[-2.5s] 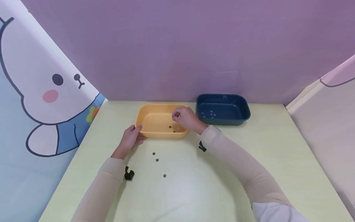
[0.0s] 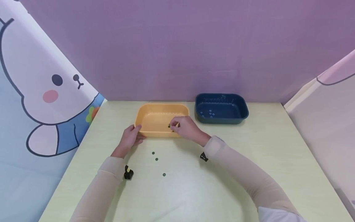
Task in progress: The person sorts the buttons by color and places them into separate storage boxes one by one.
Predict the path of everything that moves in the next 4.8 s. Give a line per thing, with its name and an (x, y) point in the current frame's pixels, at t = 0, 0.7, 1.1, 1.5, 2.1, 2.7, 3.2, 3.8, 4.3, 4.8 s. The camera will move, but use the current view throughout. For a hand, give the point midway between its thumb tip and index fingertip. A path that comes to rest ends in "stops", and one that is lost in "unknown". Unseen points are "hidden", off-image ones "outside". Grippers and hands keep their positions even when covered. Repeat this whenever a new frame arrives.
right hand: (169, 128) (167, 136) (167, 140) (167, 146) (166, 149) (164, 157) (162, 164) (161, 172) (161, 173) (163, 169)

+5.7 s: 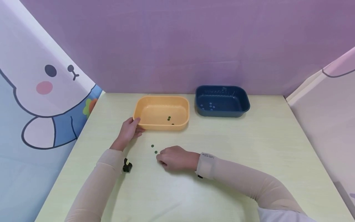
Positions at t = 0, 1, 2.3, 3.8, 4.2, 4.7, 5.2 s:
right hand: (163, 164) (161, 152) (166, 127) (165, 116) (164, 114) (161, 113) (159, 112)

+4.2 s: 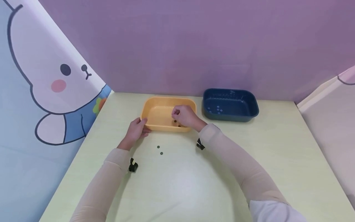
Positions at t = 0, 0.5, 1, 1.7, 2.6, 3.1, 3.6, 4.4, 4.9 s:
right hand: (171, 116) (168, 115) (166, 114) (164, 121) (159, 136) (157, 142) (157, 149) (159, 154) (159, 154)

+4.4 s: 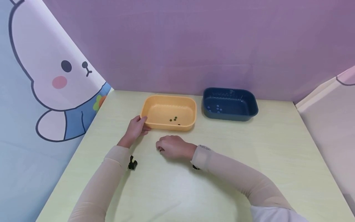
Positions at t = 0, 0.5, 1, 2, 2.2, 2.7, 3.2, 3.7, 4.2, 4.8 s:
right hand: (159, 152) (159, 152) (160, 151) (157, 146) (159, 144) (160, 141) (160, 136) (159, 129) (164, 120) (170, 115)

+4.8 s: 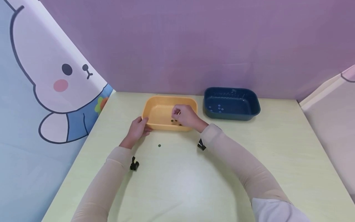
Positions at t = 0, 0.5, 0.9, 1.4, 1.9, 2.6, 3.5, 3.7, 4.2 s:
right hand: (171, 116) (172, 113) (170, 115) (162, 125) (159, 135) (157, 143) (157, 146) stops

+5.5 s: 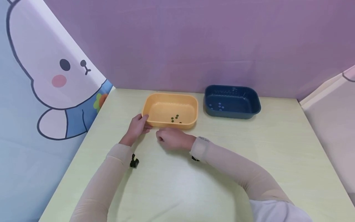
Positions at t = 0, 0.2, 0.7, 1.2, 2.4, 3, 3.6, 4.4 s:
right hand: (159, 141) (159, 140) (159, 140) (158, 133) (169, 110) (171, 106) (171, 104) (174, 119)

